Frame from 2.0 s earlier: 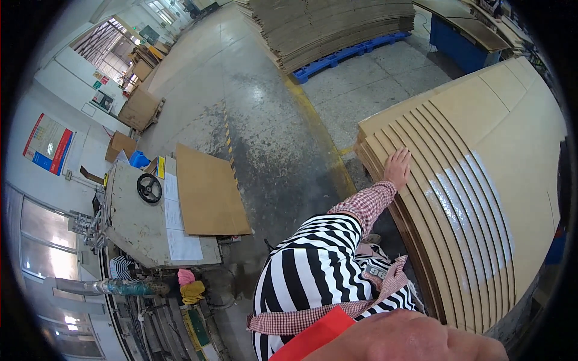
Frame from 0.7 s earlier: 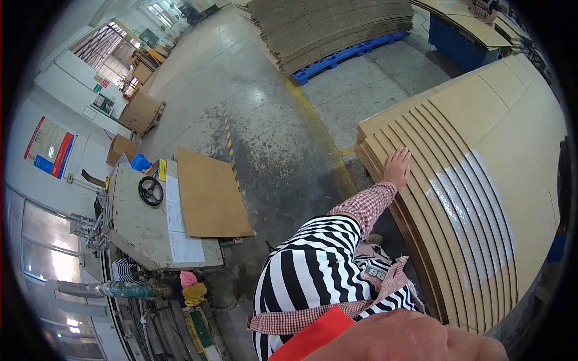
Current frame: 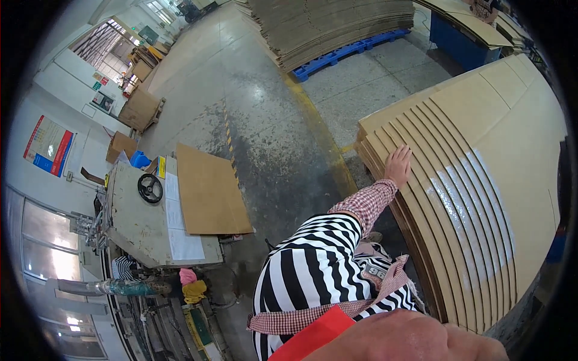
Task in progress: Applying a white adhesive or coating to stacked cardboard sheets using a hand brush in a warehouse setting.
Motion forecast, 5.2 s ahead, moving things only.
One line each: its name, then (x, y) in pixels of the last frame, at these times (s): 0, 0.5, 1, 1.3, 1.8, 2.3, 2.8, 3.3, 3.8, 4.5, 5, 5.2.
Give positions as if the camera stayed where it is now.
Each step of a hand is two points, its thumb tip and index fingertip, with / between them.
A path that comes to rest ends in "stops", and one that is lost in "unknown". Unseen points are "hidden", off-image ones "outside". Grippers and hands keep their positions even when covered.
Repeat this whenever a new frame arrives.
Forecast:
right hand: (463, 322)/(462, 328) (464, 323)/(463, 330) (466, 326)/(465, 333) (465, 327)/(463, 333) (466, 323)/(465, 330) (466, 323)/(464, 330) (465, 324)/(463, 331) (465, 325)/(463, 333) (465, 326)/(463, 334) (465, 327)/(462, 335) (463, 332)/(460, 339) (461, 333)/(458, 341)

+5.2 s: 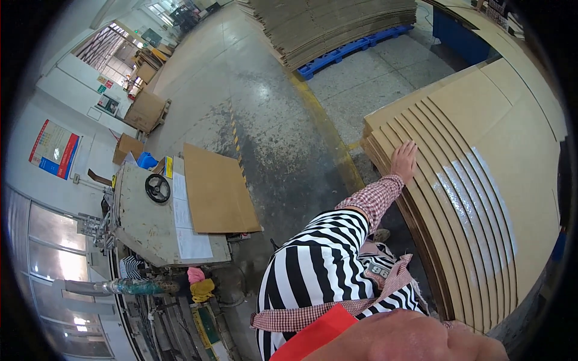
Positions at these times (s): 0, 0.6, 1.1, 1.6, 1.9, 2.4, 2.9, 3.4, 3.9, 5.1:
fanned stack of brown cardboard sheets: (480, 189) (480, 189) (480, 189) (490, 205) (484, 209) (479, 211) (485, 216) (478, 219) (478, 222) (483, 219)
left hand: (414, 159)/(415, 145) (414, 159)/(415, 145) (414, 151)/(415, 146) (384, 117)/(377, 116) (384, 119)/(378, 116) (378, 112)/(374, 121) (382, 111)/(375, 116) (383, 109)/(377, 112) (384, 108)/(377, 112) (387, 104)/(380, 109)
right hand: (468, 331)/(465, 339) (466, 333)/(466, 339) (467, 323)/(466, 326) (477, 333)/(469, 340) (475, 336)/(468, 344) (476, 340)/(469, 344) (474, 349)/(470, 349) (476, 344)/(472, 345) stops

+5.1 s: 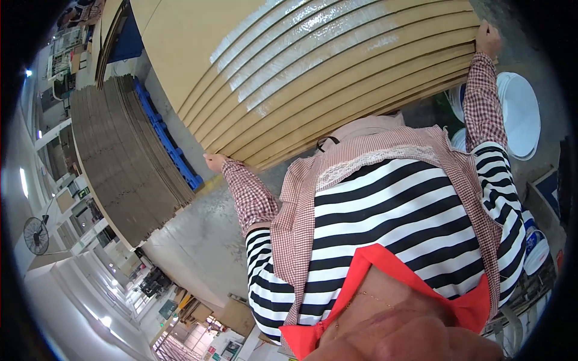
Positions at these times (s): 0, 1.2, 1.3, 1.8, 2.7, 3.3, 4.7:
left hand: (203, 154)/(210, 154) (209, 152)/(213, 154) (207, 157)/(211, 158) (204, 152)/(211, 156) (212, 157)/(217, 159) (217, 150)/(217, 153) (211, 166)/(218, 164)
right hand: (481, 20)/(483, 22) (483, 14)/(486, 21) (487, 15)/(487, 22) (494, 19)/(492, 29) (481, 25)/(484, 29) (466, 16)/(478, 23) (489, 26)/(485, 28)

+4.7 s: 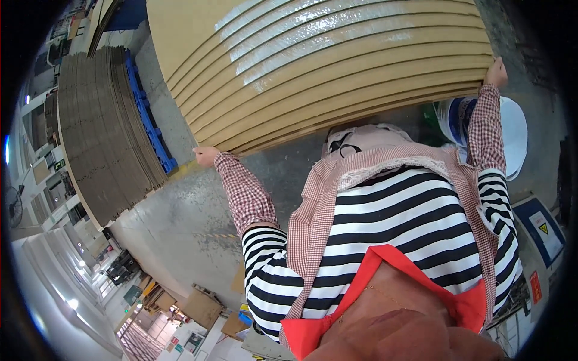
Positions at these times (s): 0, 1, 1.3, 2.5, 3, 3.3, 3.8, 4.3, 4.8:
fanned stack of brown cardboard sheets: (314, 43) (317, 32) (310, 27) (315, 37) (312, 39) (311, 28) (299, 1) (300, 7) (310, 34)
left hand: (192, 149)/(200, 149) (193, 138)/(202, 144) (198, 140)/(200, 147) (189, 158)/(198, 149) (193, 142)/(199, 145) (200, 141)/(202, 148) (202, 137)/(206, 141) (207, 139)/(209, 143) (208, 141)/(209, 147)
right hand: (497, 57)/(493, 58) (496, 57)/(494, 61) (489, 55)/(491, 58) (499, 64)/(497, 66) (489, 55)/(488, 57) (483, 52)/(486, 54) (483, 56)/(487, 62) (484, 58)/(486, 65) (487, 54)/(492, 60)

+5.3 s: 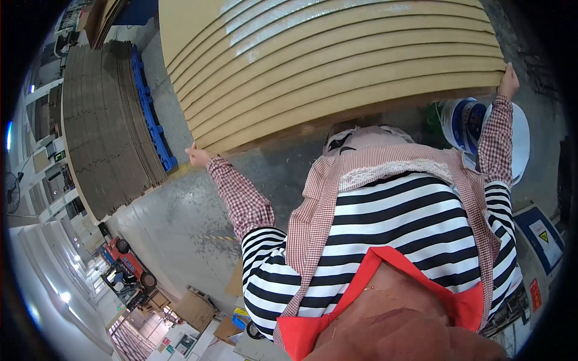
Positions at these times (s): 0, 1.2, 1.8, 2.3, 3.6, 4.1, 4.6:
left hand: (186, 149)/(196, 142) (191, 141)/(197, 146) (200, 136)/(200, 141) (206, 139)/(208, 146) (197, 144)/(202, 149) stops
right hand: (507, 63)/(503, 64) (507, 69)/(505, 73) (493, 59)/(498, 61) (496, 66)/(499, 73) (504, 78)/(501, 82) stops

